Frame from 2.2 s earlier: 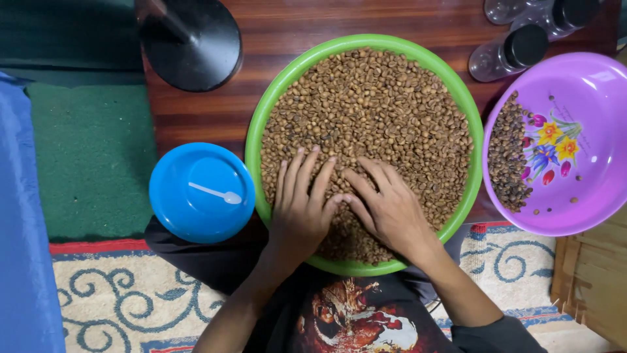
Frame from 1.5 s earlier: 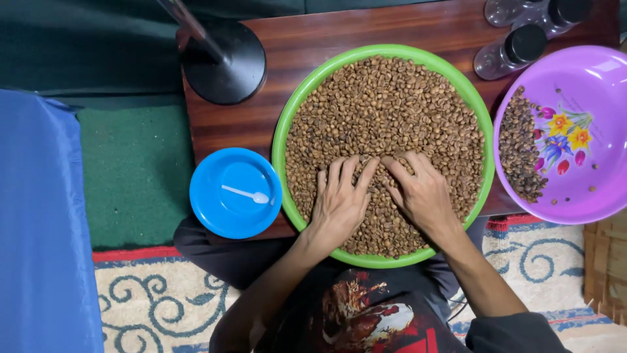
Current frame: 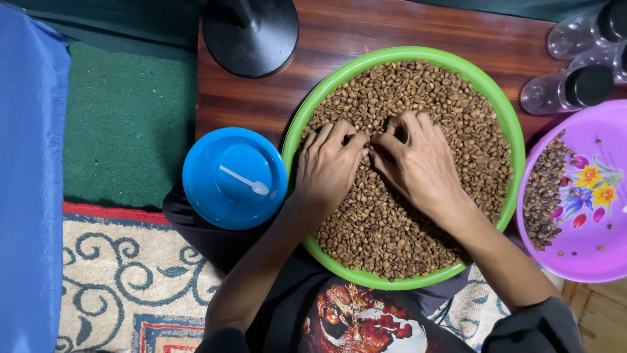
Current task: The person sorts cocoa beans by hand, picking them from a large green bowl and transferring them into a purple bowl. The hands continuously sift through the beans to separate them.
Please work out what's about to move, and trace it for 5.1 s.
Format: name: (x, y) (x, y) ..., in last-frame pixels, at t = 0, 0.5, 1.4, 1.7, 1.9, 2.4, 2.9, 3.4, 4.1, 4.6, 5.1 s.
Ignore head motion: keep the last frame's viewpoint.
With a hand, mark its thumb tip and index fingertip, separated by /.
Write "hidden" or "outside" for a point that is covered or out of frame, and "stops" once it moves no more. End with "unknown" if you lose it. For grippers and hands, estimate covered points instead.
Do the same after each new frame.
pinch of dark beans: (371, 145) (399, 156) (517, 234) (561, 233) (571, 235) hidden hidden hidden hidden hidden hidden
pinch of dark beans: hidden (377, 152) (523, 231) (553, 231) (572, 230) hidden hidden hidden hidden hidden hidden
left hand: (363, 149)/(367, 142) (373, 153)/(376, 151) (525, 232)/(519, 233) (555, 236)/(546, 228) (569, 235)/(573, 221) (505, 236)/(495, 217) (424, 198)/(424, 185) (427, 192)/(428, 177) (442, 182)/(442, 169) (444, 201)/(451, 195) (453, 204)/(451, 200)
right hand: (376, 156)/(382, 147) (397, 163)/(402, 156) (512, 237)/(522, 232) (561, 236)/(563, 232) (571, 237)/(576, 233) (506, 234)/(503, 225) (493, 217)/(483, 207) (501, 186)/(502, 171) (481, 165)/(480, 157) (495, 173)/(497, 173) (499, 189)/(499, 185)

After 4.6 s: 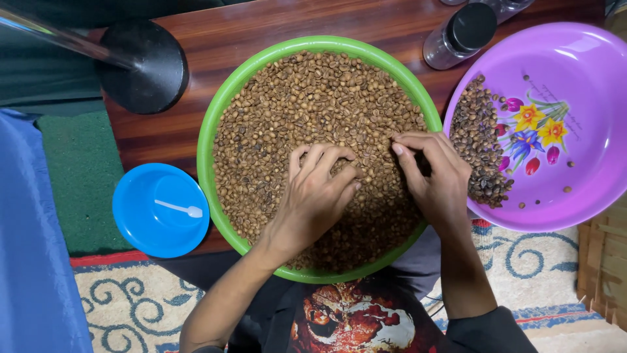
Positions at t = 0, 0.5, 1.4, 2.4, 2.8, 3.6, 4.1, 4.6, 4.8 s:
left hand: (356, 183)/(359, 176) (365, 184)/(364, 181) (354, 202)/(354, 197) (446, 191)/(441, 164) (359, 249)/(355, 217) (334, 250)/(329, 206) (324, 269)/(316, 216) (285, 235)/(269, 213) (287, 238)/(279, 221)
right hand: (394, 144)/(396, 143) (406, 159)/(403, 155) (398, 193)/(395, 185) (457, 197)/(463, 186) (386, 197)/(376, 193) (391, 236)/(377, 228) (360, 250)/(345, 239) (322, 235)/(319, 216) (316, 226)/(313, 217)

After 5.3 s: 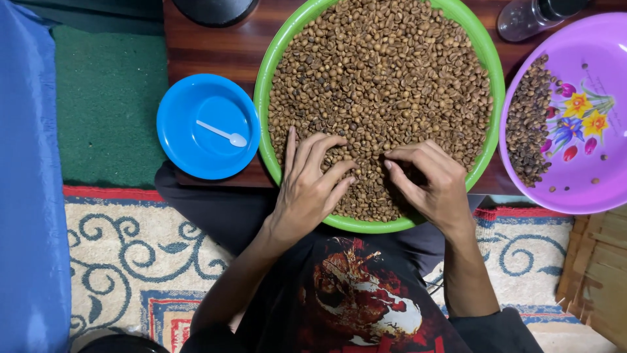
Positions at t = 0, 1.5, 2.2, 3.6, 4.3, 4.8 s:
pinch of dark beans: hidden (365, 180) (340, 167) (325, 185) (323, 183) (318, 187)
left hand: (353, 176)/(352, 168) (363, 181)/(362, 182) (338, 167)/(336, 163) (320, 186)/(325, 182) (320, 185)/(323, 178) (317, 187)/(319, 181)
right hand: (386, 166)/(386, 157) (397, 179)/(398, 177) (382, 199)/(379, 193) (356, 185)/(355, 179) (355, 192)/(342, 182) (355, 184)/(351, 172)

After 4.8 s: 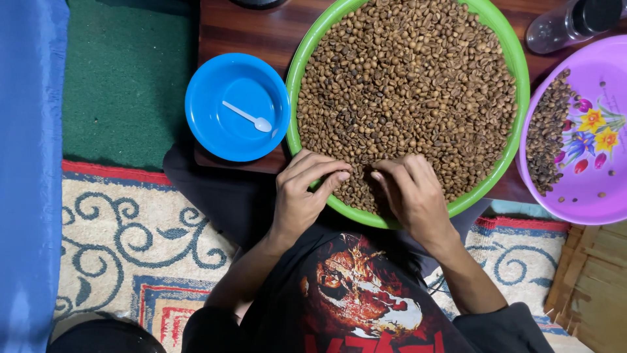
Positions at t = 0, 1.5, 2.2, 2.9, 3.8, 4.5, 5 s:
pinch of dark beans: (350, 172) (347, 157) (357, 163) (381, 149) (403, 164) (569, 158) hidden
pinch of dark beans: hidden hidden (379, 162) (413, 162) (431, 165) (581, 155) hidden
left hand: (348, 172)/(351, 166) (346, 159)/(338, 179) (354, 167)/(356, 157) (374, 153)/(378, 148) (398, 165)/(403, 167) (566, 159)/(553, 160) (566, 171)/(587, 147)
right hand: (379, 175)/(377, 162) (380, 173)/(376, 163) (383, 167)/(380, 158) (417, 162)/(411, 158) (433, 166)/(428, 169) (585, 157)/(565, 175) (591, 167)/(572, 167)

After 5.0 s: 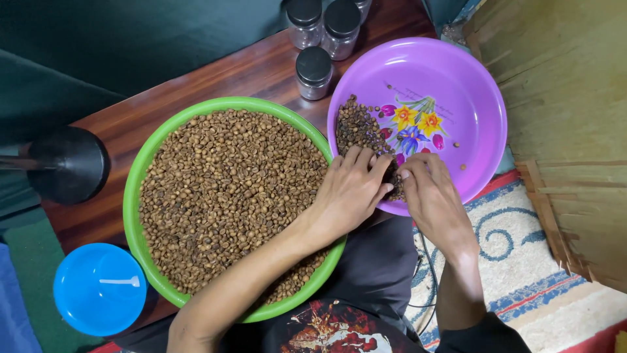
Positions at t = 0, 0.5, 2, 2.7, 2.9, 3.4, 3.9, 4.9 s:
pinch of dark beans: hidden hidden hidden hidden (206, 219) (199, 206) (206, 197) (309, 191)
left hand: (387, 187)/(389, 159) (291, 226)/(299, 221) (177, 221)/(177, 211) (162, 232)/(159, 222) (166, 229)/(154, 217) (171, 211)/(159, 204) (173, 207)/(170, 202) (284, 211)/(276, 215)
right hand: (405, 171)/(400, 174) (310, 243)/(304, 229) (208, 237)/(207, 224) (189, 243)/(200, 234) (203, 230)/(214, 220) (198, 212)/(209, 205) (206, 204)/(213, 199) (312, 198)/(306, 190)

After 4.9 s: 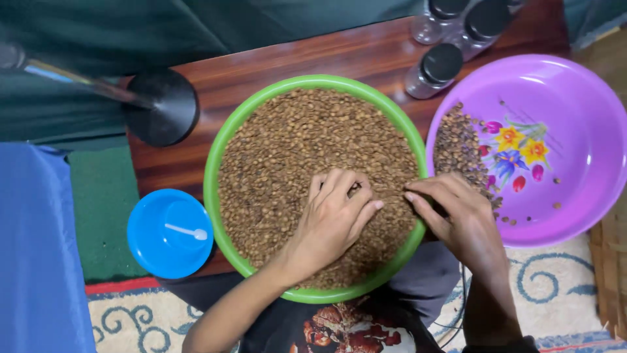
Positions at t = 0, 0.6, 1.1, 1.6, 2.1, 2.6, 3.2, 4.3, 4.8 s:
left hand: (381, 205)/(368, 205) (467, 198)/(467, 171) (328, 208)/(323, 202) (252, 201)/(248, 194) (240, 197)/(231, 186) (241, 202)/(238, 192) (250, 212)/(250, 199) (245, 199)/(240, 190) (229, 192)/(225, 186)
right hand: (408, 198)/(404, 188) (484, 202)/(491, 183) (353, 215)/(347, 208) (286, 190)/(286, 182) (275, 190)/(272, 183) (273, 197)/(276, 192) (267, 199)/(266, 187) (262, 179)/(265, 173) (259, 183)/(265, 182)

